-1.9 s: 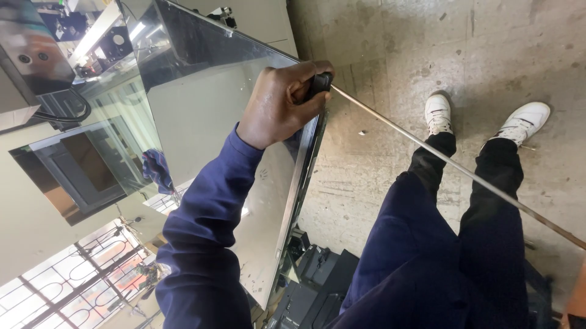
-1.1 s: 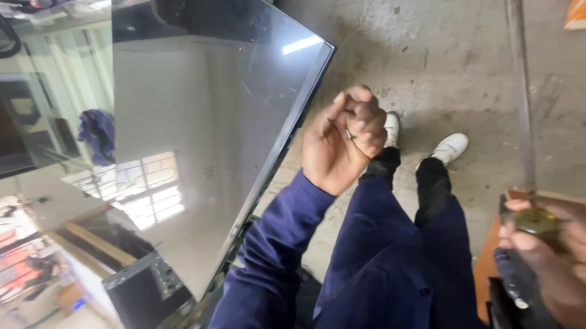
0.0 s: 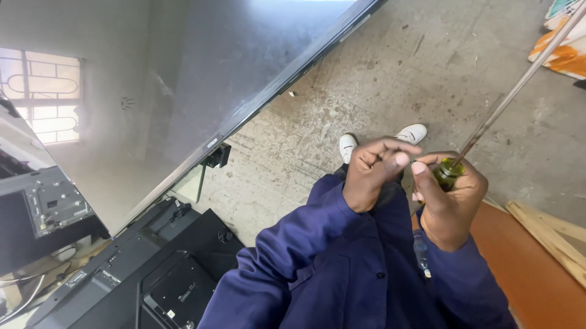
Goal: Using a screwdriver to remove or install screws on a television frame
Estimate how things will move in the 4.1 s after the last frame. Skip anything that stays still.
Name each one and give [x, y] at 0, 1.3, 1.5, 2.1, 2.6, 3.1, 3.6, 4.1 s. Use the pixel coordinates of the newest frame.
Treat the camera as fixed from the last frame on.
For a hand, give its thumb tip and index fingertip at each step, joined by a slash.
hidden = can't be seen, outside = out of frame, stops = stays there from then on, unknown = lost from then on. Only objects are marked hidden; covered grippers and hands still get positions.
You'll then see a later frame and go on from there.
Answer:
long screwdriver with yellow-green handle: [494, 114] [397, 187] [402, 185] [412, 146] [421, 144] [448, 143] [450, 148] [456, 149]
left hand: [399, 151]/[410, 155] [357, 77]/[366, 77] [362, 74]/[368, 75] [359, 46]/[375, 32] [361, 43]/[376, 28] [361, 40]/[375, 26] [362, 37]/[363, 35] [356, 32]/[346, 67]
right hand: [416, 163]/[417, 166] [419, 256]/[420, 227] [434, 266]/[423, 238] [444, 228]/[453, 204] [454, 224]/[465, 200] [494, 219]/[513, 199] [491, 225]/[499, 247] [510, 220]/[511, 224]

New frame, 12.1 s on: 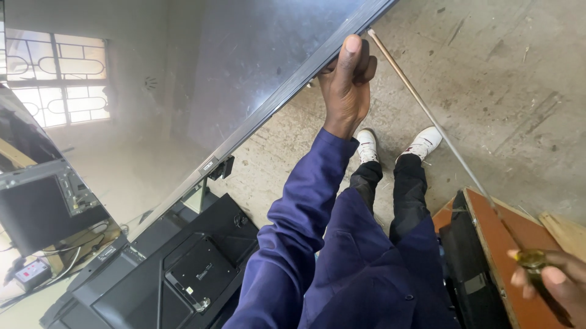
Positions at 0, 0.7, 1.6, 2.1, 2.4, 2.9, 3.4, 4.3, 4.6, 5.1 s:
long screwdriver with yellow-green handle: [464, 166] [463, 162] [500, 139] [477, 159] [483, 156] [485, 157] [490, 160] [511, 130] [431, 128] [445, 149]
handful of small dark screws: hidden hidden hidden hidden hidden hidden hidden [390, 138] [376, 155] [368, 159]
left hand: [355, 42]/[342, 65] [360, 35]/[344, 68] [365, 33]/[346, 55] [366, 25]/[350, 59] [366, 25]/[349, 60] [368, 27]/[350, 60] [367, 27]/[349, 59] [349, 120]/[420, 93] [325, 133]/[407, 109] [319, 135]/[393, 119]
right hand: [552, 258]/[531, 256] [517, 280]/[518, 254] [572, 240]/[540, 233] [538, 246]/[491, 236] [559, 246]/[522, 238] [552, 250]/[515, 242] [561, 260]/[532, 247] [413, 184]/[416, 183] [377, 172]/[380, 170] [371, 171]/[374, 169]

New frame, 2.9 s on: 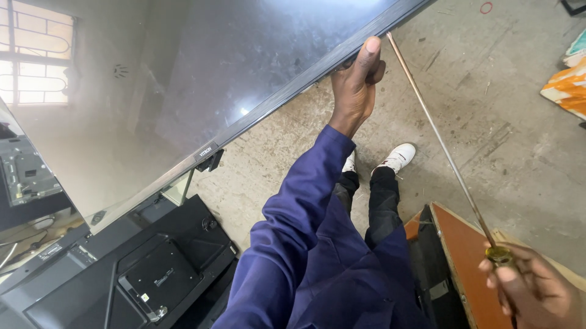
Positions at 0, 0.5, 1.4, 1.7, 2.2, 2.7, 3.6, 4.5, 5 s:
long screwdriver with yellow-green handle: [458, 174] [461, 177] [489, 147] [423, 139] [436, 157] [439, 148] [427, 204] [355, 216] [360, 216]
handful of small dark screws: hidden hidden [386, 145] [372, 159] [362, 164] [352, 170] [337, 194] hidden hidden
left hand: [378, 43]/[356, 71] [377, 42]/[355, 70] [352, 124]/[415, 108] [328, 134]/[403, 121] [318, 137]/[389, 129] [305, 145]/[386, 134] [368, 201]/[377, 195] [292, 140]/[300, 142] [299, 142]/[306, 147]
right hand: [510, 257]/[478, 251] [515, 268]/[491, 257] [402, 189]/[404, 189] [370, 176]/[373, 174] [366, 174]/[369, 172] [369, 171]/[376, 171] [382, 204]/[381, 204] [376, 293]/[376, 260] [388, 298]/[384, 263]

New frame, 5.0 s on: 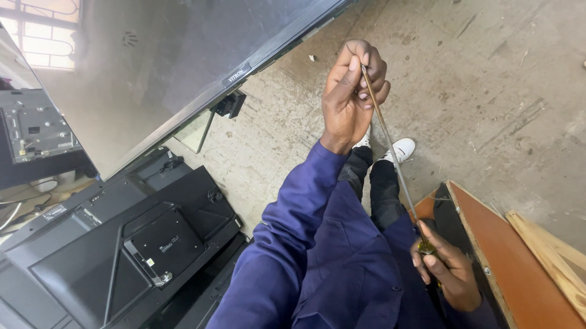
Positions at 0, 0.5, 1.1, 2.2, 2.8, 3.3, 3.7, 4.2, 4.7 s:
long screwdriver with yellow-green handle: [398, 172] [395, 153] [392, 137] [403, 157] [395, 155] [400, 158] [391, 163] [393, 163] [395, 155]
left hand: [358, 58]/[365, 66] [343, 37]/[356, 41] [337, 29]/[350, 20] [335, 28]/[325, 65] [341, 22]/[332, 18] [343, 24]/[338, 51] [338, 22]/[334, 58] [340, 20]/[341, 52] [337, 20]/[344, 40]
right hand: [428, 258]/[423, 222] [421, 249]/[424, 228] [425, 231]/[427, 205] [455, 248]/[423, 225] [423, 271]/[427, 243] [442, 249]/[410, 249] [433, 261]/[396, 256] [432, 265]/[401, 259] [425, 289]/[420, 255]

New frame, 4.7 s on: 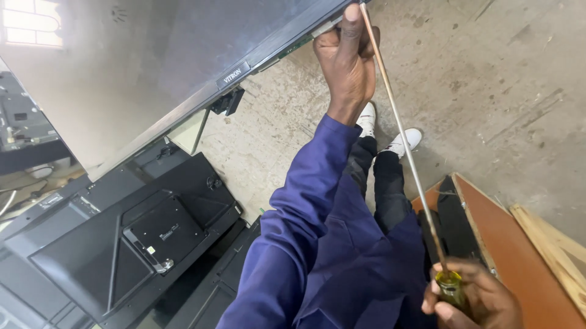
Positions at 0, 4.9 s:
long screwdriver with yellow-green handle: [411, 163] [424, 173]
left hand: [357, 9]/[363, 32] [372, 12]/[366, 2]
right hand: [438, 314]/[434, 275] [460, 290]/[460, 265]

